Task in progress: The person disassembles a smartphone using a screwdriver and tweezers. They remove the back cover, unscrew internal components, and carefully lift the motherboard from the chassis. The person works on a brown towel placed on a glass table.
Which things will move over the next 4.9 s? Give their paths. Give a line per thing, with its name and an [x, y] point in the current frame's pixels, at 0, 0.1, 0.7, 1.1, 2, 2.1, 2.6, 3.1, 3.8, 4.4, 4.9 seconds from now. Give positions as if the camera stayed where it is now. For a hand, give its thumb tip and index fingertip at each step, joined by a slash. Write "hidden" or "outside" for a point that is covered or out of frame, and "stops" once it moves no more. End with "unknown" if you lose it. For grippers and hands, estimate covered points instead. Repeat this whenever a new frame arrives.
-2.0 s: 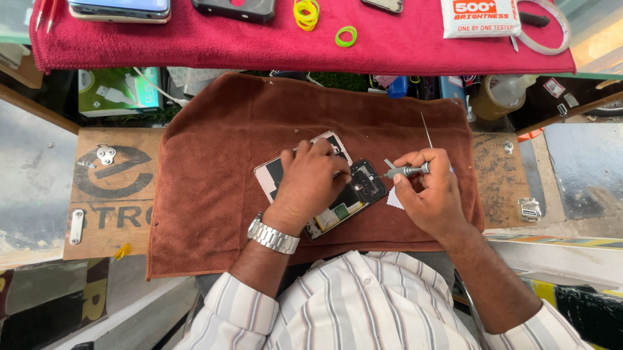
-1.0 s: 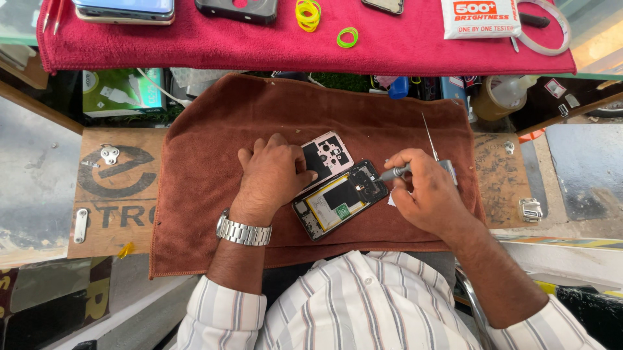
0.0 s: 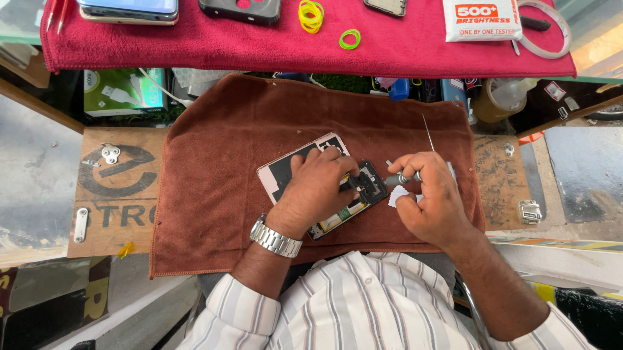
gray precision screwdriver: [399, 180] [394, 182] [404, 171] [401, 169] [392, 172] [393, 170] [393, 172] [390, 172] [391, 158] [385, 155] [382, 158]
left hand: [355, 199]/[354, 177] [360, 203]/[368, 179] [318, 176]/[315, 171] [319, 178]/[316, 173] [327, 202]/[332, 148] [328, 202]/[333, 149] [328, 202]/[333, 152] [339, 199]/[350, 167] [341, 204]/[345, 166] stops
right hand: [409, 192]/[407, 173] [404, 199]/[403, 178] [410, 179]/[414, 162] [406, 175]/[410, 159] [399, 181]/[399, 159] [392, 175]/[399, 159] [402, 180]/[401, 164] [403, 186]/[400, 164] [391, 163]/[400, 148] [396, 166]/[389, 143] [392, 166]/[388, 149]

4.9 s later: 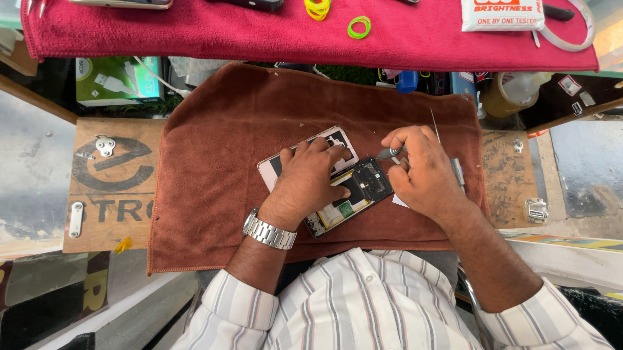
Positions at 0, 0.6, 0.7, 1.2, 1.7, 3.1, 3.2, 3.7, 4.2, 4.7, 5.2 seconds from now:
gray precision screwdriver: [388, 154] [391, 153] [392, 153] [391, 155] [388, 156] [381, 158] [381, 158] [381, 165] [389, 169] [414, 169] [409, 165]
left hand: [344, 200]/[348, 157] [345, 200]/[348, 158] [345, 199]/[349, 159] [340, 178]/[341, 173] [332, 174]/[329, 165] [344, 182]/[339, 162] [344, 182]/[339, 163] [357, 182]/[355, 171] [360, 193]/[361, 178] [329, 170]/[328, 163] [327, 170]/[324, 161]
right hand: [399, 162]/[395, 144] [406, 164]/[402, 145] [407, 164]/[403, 147] [393, 161]/[400, 146] [382, 158]/[394, 151] [387, 167]/[389, 151] [393, 168]/[389, 151] [398, 179]/[392, 159] [396, 178]/[400, 159] [411, 172]/[425, 155] [407, 168]/[422, 154]

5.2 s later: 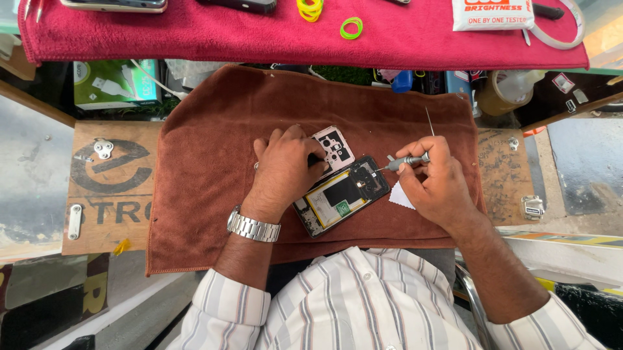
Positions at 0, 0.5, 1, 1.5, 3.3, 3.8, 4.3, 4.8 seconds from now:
gray precision screwdriver: [404, 162] [401, 161] [396, 164] [394, 169] hidden [398, 167] [403, 161] [374, 147]
opened black smartphone chassis: [341, 196] [341, 196] [341, 196] [341, 196] [341, 196] [320, 141] [319, 193] [315, 191]
left hand: [322, 169]/[319, 160] [332, 174]/[329, 159] [337, 178]/[333, 162] [360, 193]/[360, 170] [311, 165]/[294, 121] [297, 126]/[293, 111] [342, 167]/[344, 146] [342, 214]/[325, 157]
right hand: [402, 165]/[416, 151] [396, 164]/[407, 151] [399, 172]/[405, 153] [404, 183]/[404, 160] [378, 181]/[392, 150] [385, 176]/[407, 146] [392, 169]/[415, 139] [364, 160]/[383, 129]

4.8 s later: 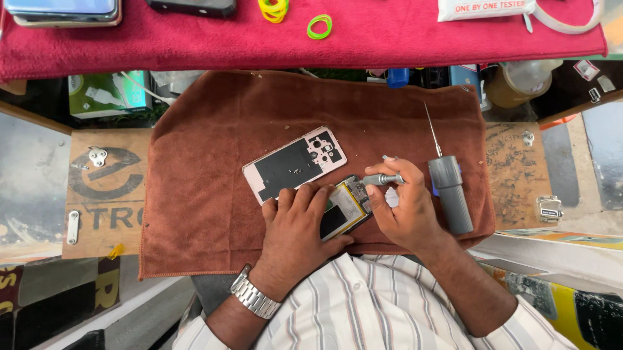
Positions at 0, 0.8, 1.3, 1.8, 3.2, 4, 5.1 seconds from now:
gray precision screwdriver: [381, 179] [355, 181] [353, 176] [349, 177] [352, 177] [367, 167] [357, 168]
left hand: [348, 245]/[330, 188] [339, 247]/[322, 191] [336, 246]/[320, 192] [336, 245]/[318, 191] [323, 192]/[329, 167] [313, 181]/[315, 178] [302, 172]/[296, 162]
right hand: [371, 190]/[389, 162] [350, 191]/[357, 165] [351, 183]/[353, 164] [349, 183]/[348, 166] [370, 190]/[357, 169] [369, 172]/[375, 156] [359, 176]/[357, 157]

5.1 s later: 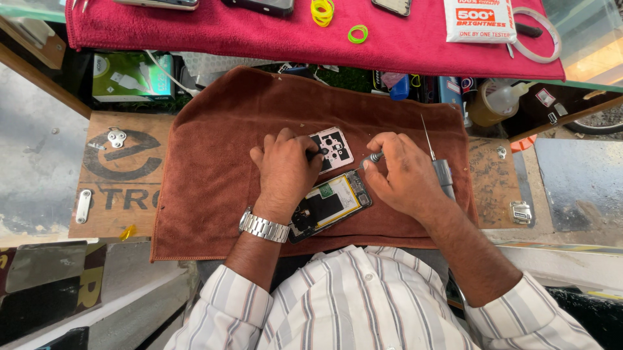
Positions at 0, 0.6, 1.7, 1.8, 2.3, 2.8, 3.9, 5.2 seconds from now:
gray precision screwdriver: [374, 157] [370, 162] [378, 170] [376, 172] [370, 177] [370, 175] [367, 180] [382, 175]
left hand: [319, 162]/[313, 154] [349, 184]/[349, 169] [319, 166]/[320, 162] [315, 164]/[315, 159] [315, 164]/[312, 156] [320, 163]/[314, 154] [344, 195]/[352, 178] [311, 157]/[303, 146]
right hand: [375, 165]/[375, 147] [378, 169]/[375, 151] [379, 177]/[384, 161] [377, 179]/[382, 164] [372, 184]/[373, 171] [377, 185]/[371, 168] [374, 187]/[370, 173] [382, 180]/[388, 169]

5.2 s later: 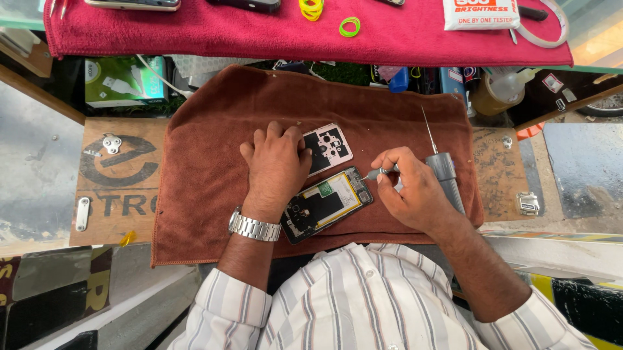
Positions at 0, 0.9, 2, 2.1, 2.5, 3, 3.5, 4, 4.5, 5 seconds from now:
left hand: [308, 156]/[299, 144] [350, 195]/[356, 171] [353, 196]/[355, 170] [352, 196]/[356, 170] [345, 178]/[345, 173] [310, 150]/[302, 144] [353, 196]/[364, 182] [348, 198]/[360, 189] [342, 192]/[353, 174] [345, 191]/[359, 173]
right hand: [380, 177]/[385, 166] [376, 176]/[384, 161] [381, 179]/[382, 163] [388, 183]/[383, 164] [391, 177]/[398, 161] [384, 181]/[391, 169] [383, 183]/[389, 172] [373, 180]/[382, 172] [386, 185]/[387, 162] [384, 183]/[386, 162]

